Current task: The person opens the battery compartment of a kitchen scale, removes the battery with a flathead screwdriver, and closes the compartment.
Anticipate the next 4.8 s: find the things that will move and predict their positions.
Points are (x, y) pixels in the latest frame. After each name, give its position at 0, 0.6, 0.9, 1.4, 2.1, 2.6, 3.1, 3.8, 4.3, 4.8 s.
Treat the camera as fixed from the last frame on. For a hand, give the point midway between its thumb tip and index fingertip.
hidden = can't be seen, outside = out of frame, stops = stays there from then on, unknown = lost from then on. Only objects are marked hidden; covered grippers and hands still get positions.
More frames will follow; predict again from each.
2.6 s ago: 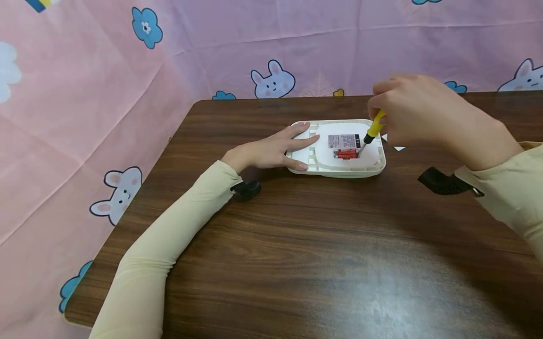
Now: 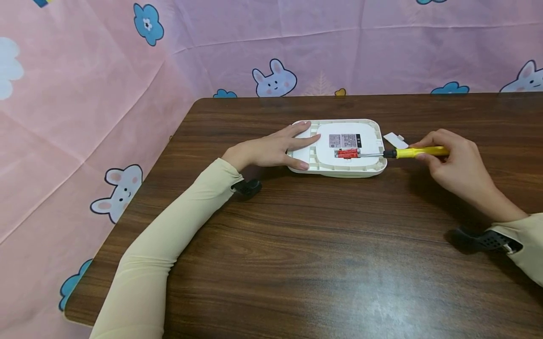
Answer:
yellow-handled flathead screwdriver: (405, 153) (404, 155) (408, 155) (450, 137) (462, 139) stops
right hand: (406, 152) (408, 157) (414, 155) (457, 142) (474, 143) (473, 142) (470, 138) (371, 138) (343, 150) (347, 151)

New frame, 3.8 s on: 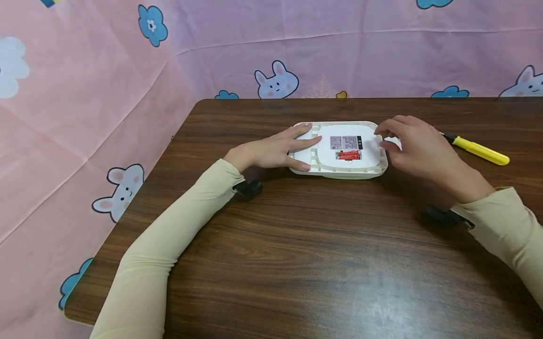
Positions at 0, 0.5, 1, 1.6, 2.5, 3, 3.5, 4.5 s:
red battery: (350, 158) (350, 158) (350, 157) (350, 157) (344, 160) (335, 179) (335, 179) (311, 215)
right hand: (372, 140) (345, 151) (348, 152) (350, 152) (342, 157) (342, 152) (343, 150) (349, 147)

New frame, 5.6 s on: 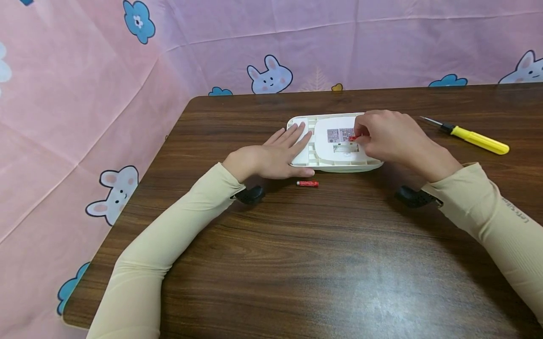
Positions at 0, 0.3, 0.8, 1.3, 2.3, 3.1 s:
red battery: (354, 138) (358, 138) (372, 128) (406, 117) (412, 126) hidden
right hand: (351, 140) (355, 138) (370, 129) (401, 121) (410, 126) (382, 112)

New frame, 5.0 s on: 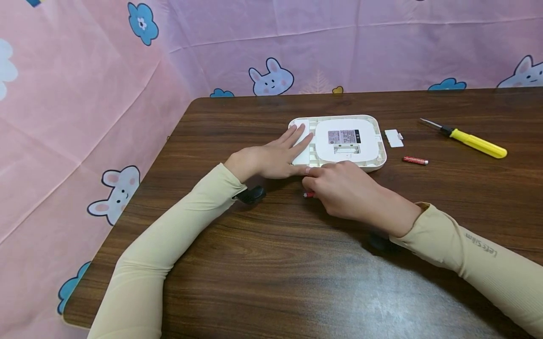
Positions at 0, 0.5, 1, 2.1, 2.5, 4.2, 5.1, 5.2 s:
red battery: (310, 195) (316, 189) (345, 145) (404, 129) (403, 130) (407, 125) stops
right hand: (309, 192) (312, 187) (343, 147) (400, 128) (396, 131) unknown

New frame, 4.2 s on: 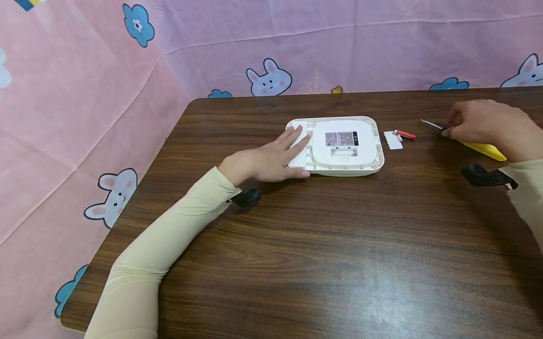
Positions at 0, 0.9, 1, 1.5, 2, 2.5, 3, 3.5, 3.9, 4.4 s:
small white battery cover: (393, 140) (394, 142) (395, 144) (403, 144) (399, 138) (357, 139) (341, 146) stops

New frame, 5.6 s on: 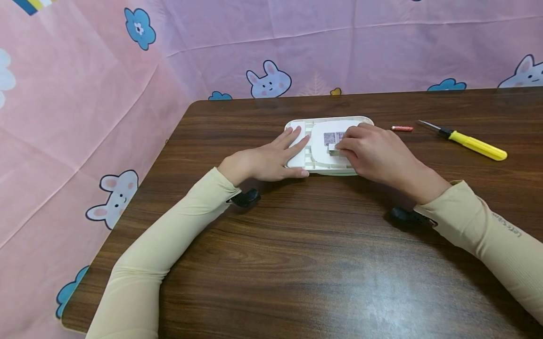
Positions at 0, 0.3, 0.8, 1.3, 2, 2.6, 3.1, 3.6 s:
white kitchen scale: (333, 146) (333, 146) (333, 146) (332, 146) (332, 146) (338, 135) (338, 123) (339, 128)
right hand: (332, 151) (332, 153) (333, 155) (339, 154) (365, 139) (360, 139) (364, 121) (365, 115)

